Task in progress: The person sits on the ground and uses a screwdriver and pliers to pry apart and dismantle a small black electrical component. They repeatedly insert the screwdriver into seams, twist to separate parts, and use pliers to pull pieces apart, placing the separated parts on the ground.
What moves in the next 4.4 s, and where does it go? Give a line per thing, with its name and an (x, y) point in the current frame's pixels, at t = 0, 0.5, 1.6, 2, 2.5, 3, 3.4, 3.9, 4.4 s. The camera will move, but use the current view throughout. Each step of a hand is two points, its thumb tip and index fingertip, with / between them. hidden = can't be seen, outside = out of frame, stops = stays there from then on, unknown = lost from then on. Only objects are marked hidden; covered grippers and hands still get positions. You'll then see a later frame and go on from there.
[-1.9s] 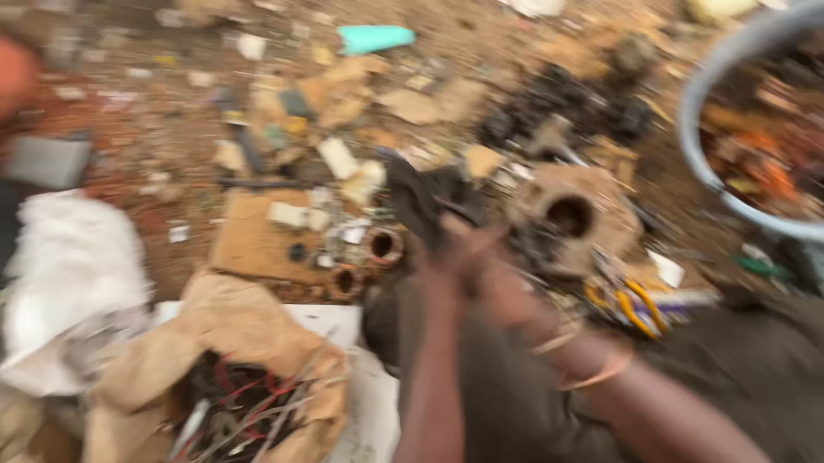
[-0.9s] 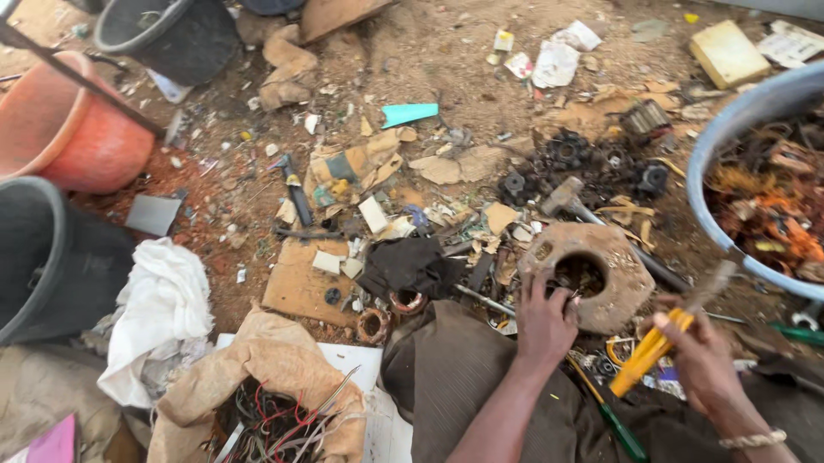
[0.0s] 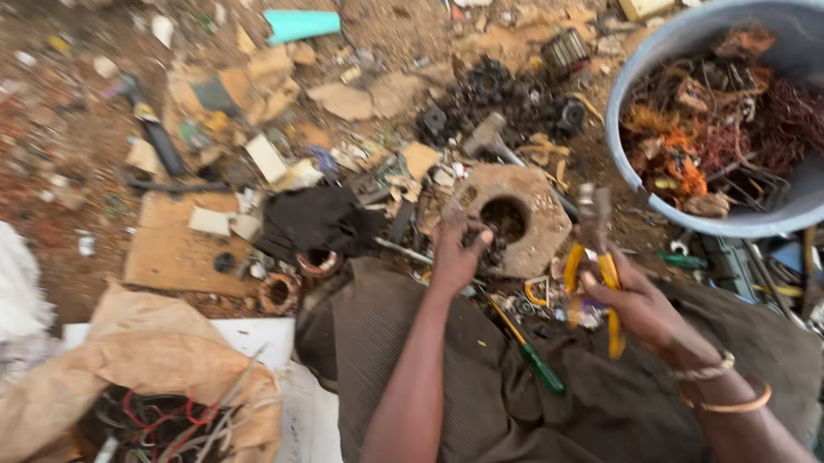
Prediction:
black ring-shaped stator: (482, 244) (490, 244) (491, 243) (488, 243) (494, 241) (494, 248) (497, 250) (497, 249) (487, 253)
yellow-handled pliers: (594, 268) (593, 256) (565, 278) (562, 292) (591, 261) (579, 263) (577, 263) (586, 274) (582, 289)
left hand: (493, 237)/(485, 230) (508, 244)/(501, 236) (502, 234)/(494, 234) (497, 234)/(492, 231) (508, 236)/(500, 236) (502, 238)/(497, 238) (500, 239)/(496, 242) (494, 239)/(490, 234) (493, 247)/(483, 236)
right hand: (587, 278)/(577, 239) (598, 270)/(552, 234) (553, 288)/(561, 279) (551, 304)/(558, 305) (588, 261)/(560, 238) (569, 261)/(584, 256) (577, 267)/(581, 262) (600, 281)/(577, 254) (649, 319)/(637, 282)

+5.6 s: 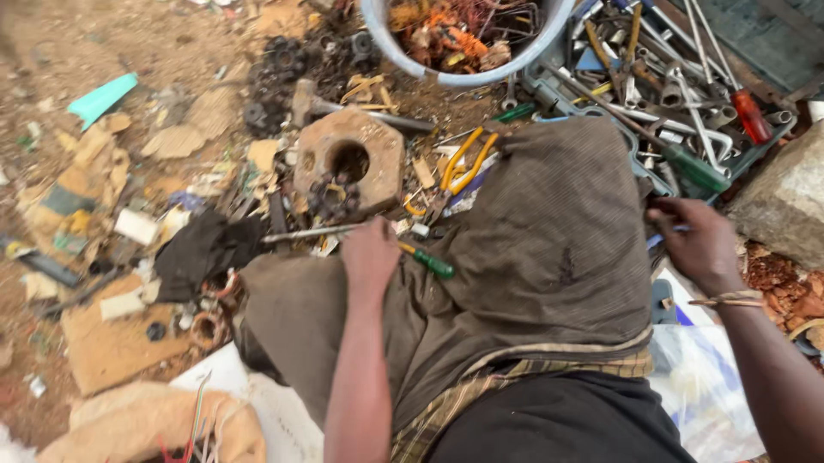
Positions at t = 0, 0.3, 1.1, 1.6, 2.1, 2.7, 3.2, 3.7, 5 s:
black ring-shaped stator: (333, 199) (333, 199) (333, 199) (333, 199) (333, 191) (353, 179) (351, 175) (350, 174) (325, 198)
blue-handled snips: (554, 121) (554, 121) (553, 96) (553, 81) (428, 206) (456, 166) (439, 137) (435, 130) hidden
left hand: (393, 223)/(381, 228) (421, 245)/(409, 254) (355, 224)/(348, 217) (312, 206)/(307, 203) (336, 190)/(323, 182) (355, 178)/(348, 180) (361, 174)/(355, 176) (357, 172)/(350, 177) (169, 380)/(125, 393)
right hand: (654, 215)/(660, 201) (718, 136)/(725, 126) (497, 131)/(501, 126) (530, 103)/(526, 85) (424, 209)/(405, 212) (457, 174)/(405, 153) (423, 157)/(393, 151) (442, 145)/(414, 144) unknown

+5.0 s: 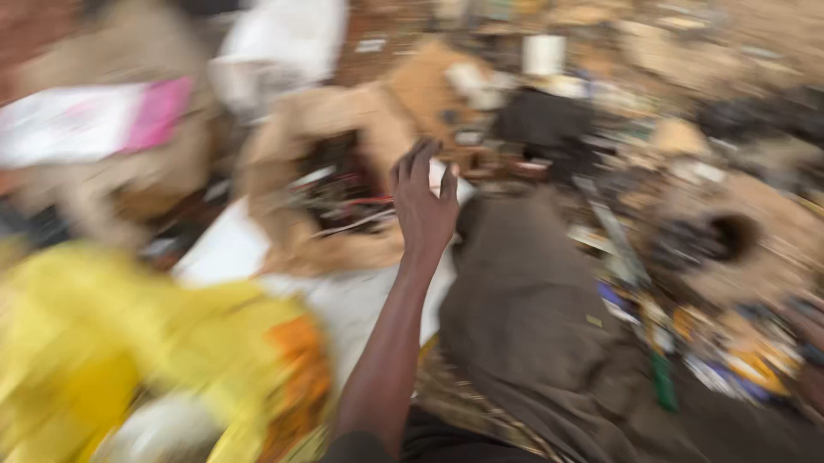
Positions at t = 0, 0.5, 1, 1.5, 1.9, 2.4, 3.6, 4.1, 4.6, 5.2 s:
black ring-shaped stator: (685, 244) (685, 244) (695, 256) (738, 287) (736, 300) (699, 234) (781, 318) outside outside (815, 365)
green-handled screwdriver with yellow shaft: (658, 360) (658, 360) (658, 360) (658, 360) (658, 360) (658, 360) (761, 338) outside outside (810, 388)
left hand: (451, 176)/(436, 148) (675, 304)/(699, 237) (663, 292)/(698, 228) (692, 334)/(734, 255) (697, 357)/(735, 260) (675, 276)/(666, 201) (733, 366)/(775, 272) (783, 368)/(778, 309) (784, 341)/(796, 304) (731, 295)/(769, 311)

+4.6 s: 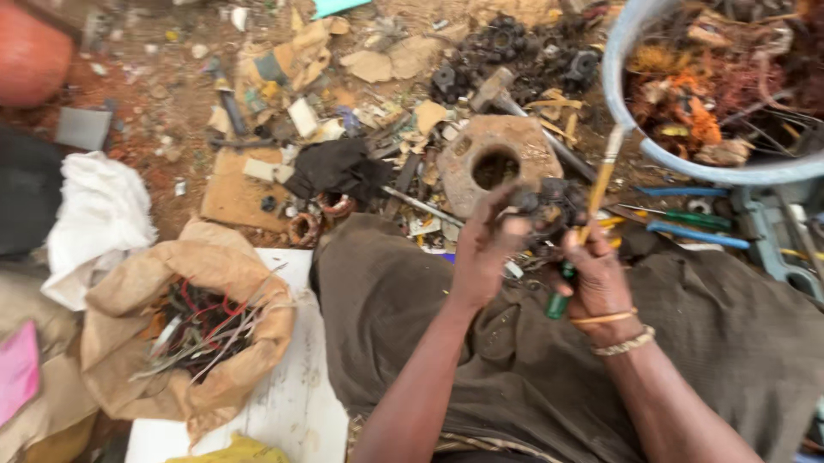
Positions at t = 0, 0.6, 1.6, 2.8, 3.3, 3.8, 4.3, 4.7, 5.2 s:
black ring-shaped stator: (547, 216) (531, 233) (521, 231) (518, 238) (508, 246) (509, 236) (493, 197) (484, 213) (484, 213)
green-handled screwdriver with yellow shaft: (588, 221) (578, 237) (578, 253) (578, 253) (569, 255) (575, 234) (591, 212) (618, 208) (616, 209)
left hand: (515, 223)/(518, 187) (476, 211)/(522, 200) (463, 212)/(506, 190) (477, 206)/(507, 196) (477, 210)/(511, 205) (472, 200)/(505, 203) (484, 153)/(465, 136) (371, 268)/(411, 291) (250, 286)/(271, 335)
right hand: (567, 236)/(567, 221) (551, 252)/(555, 229) (532, 278)/(548, 234) (529, 280)/(550, 228) (519, 288)/(541, 233) (537, 255)/(550, 216) (573, 217)/(573, 204) (599, 217)/(599, 201) (602, 215)/(601, 202)

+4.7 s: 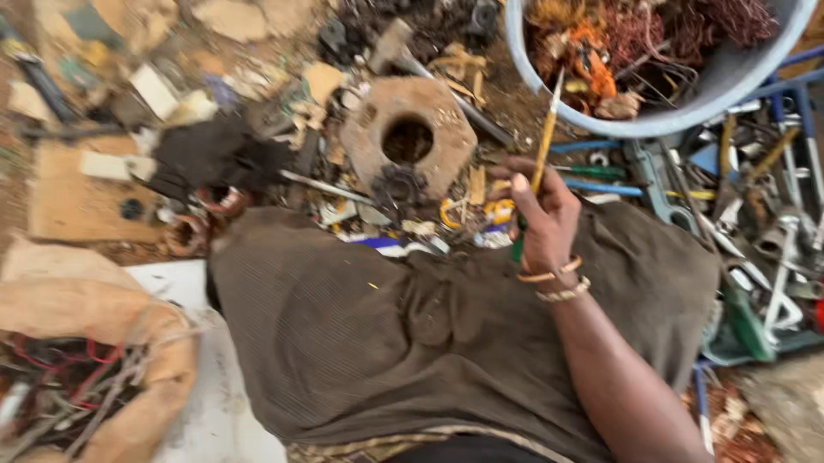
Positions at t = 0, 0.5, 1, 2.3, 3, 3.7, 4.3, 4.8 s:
black ring-shaped stator: (400, 192) (400, 192) (400, 192) (402, 191) (411, 187) (458, 186) (465, 180) (468, 179)
green-handled screwdriver with yellow shaft: (538, 174) (541, 173) (540, 170) (487, 184) (464, 184) (508, 186) stops
left hand: (271, 303)/(331, 319) (93, 358)/(146, 414) outside/(80, 445) (391, 200)/(373, 205) (398, 203)/(378, 193) (425, 207)/(415, 186) (414, 204)/(413, 186) (426, 211)/(419, 188)
right hand: (519, 183)/(516, 165) (522, 181)/(519, 166) (522, 179)/(516, 165) (464, 194)/(467, 182) (448, 203)/(445, 184) (487, 213)/(482, 185) (496, 206)/(487, 186) (497, 206)/(490, 188)

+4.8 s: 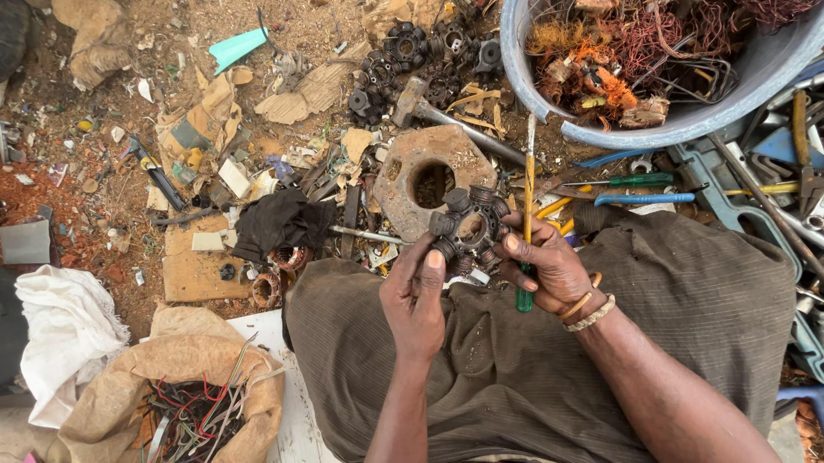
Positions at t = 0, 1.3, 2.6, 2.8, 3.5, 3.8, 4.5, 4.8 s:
black ring-shaped stator: (470, 225) (504, 243) (425, 220) (422, 224) (428, 221) stops
green-handled screwdriver with yellow shaft: (528, 216) (517, 223) (512, 249) (512, 246) (528, 206) (532, 214) (532, 228) (541, 248)
left hand: (436, 259)/(432, 236) (526, 293)/(497, 258) (460, 239)/(413, 189) (453, 247)/(417, 194) (449, 256)/(428, 194) (451, 250)/(430, 193) (459, 246)/(435, 197) (461, 255)/(437, 199)
right hand: (513, 240)/(506, 222) (528, 252)/(493, 239) (526, 277)/(529, 245) (523, 269)/(531, 244) (550, 212)/(548, 202) (549, 220)/(541, 212) (543, 239)/(538, 235) (556, 268)/(546, 255)

